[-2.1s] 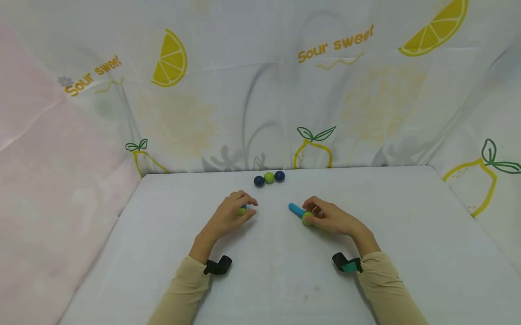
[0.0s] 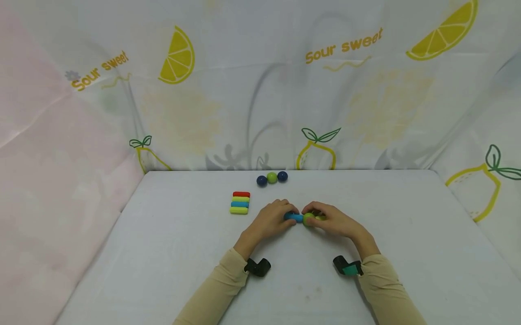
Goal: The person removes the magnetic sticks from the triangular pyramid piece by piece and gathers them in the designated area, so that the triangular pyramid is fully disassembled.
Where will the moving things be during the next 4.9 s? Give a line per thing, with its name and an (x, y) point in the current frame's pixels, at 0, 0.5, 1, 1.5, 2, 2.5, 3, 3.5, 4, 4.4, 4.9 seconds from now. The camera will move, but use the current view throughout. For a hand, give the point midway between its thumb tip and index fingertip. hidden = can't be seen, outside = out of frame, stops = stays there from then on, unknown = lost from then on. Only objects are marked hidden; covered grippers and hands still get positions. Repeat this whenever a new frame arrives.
blue magnetic stick: (294, 218) (294, 218) (294, 218) (284, 217) (270, 210) (251, 207) (244, 209) (238, 212) stops
left hand: (293, 219) (293, 220) (292, 220) (282, 219) (267, 213) (248, 210) (241, 211) (235, 215) (235, 218) stops

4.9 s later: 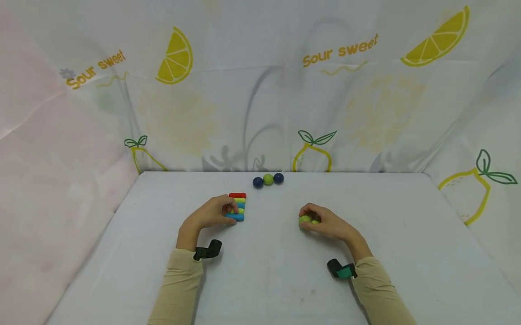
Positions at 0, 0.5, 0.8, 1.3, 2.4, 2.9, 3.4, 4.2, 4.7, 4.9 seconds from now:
green magnetic ball: (305, 221) (305, 221) (304, 221) (302, 222) (294, 217) (297, 219) (296, 212) (294, 180) stops
left hand: (230, 220) (239, 215) (259, 220) (290, 224) (293, 218) (294, 222) (296, 214) (292, 181) stops

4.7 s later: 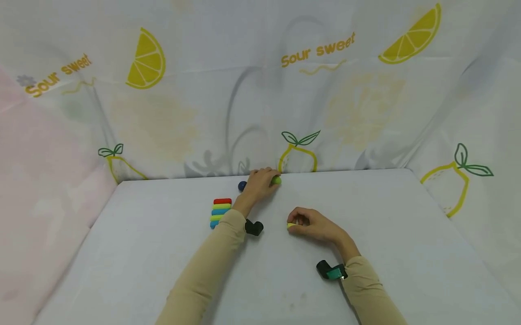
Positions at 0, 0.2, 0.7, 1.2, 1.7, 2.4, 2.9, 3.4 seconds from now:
yellow-green magnetic stick: (294, 225) (294, 225) (295, 227) (298, 229) (295, 228) (287, 227) (261, 226) (227, 222)
left hand: (275, 180) (275, 180) (276, 185) (286, 223) (287, 229) (278, 229) (252, 228) (219, 227)
right hand: (285, 228) (285, 228) (289, 229) (298, 231) (296, 229) stops

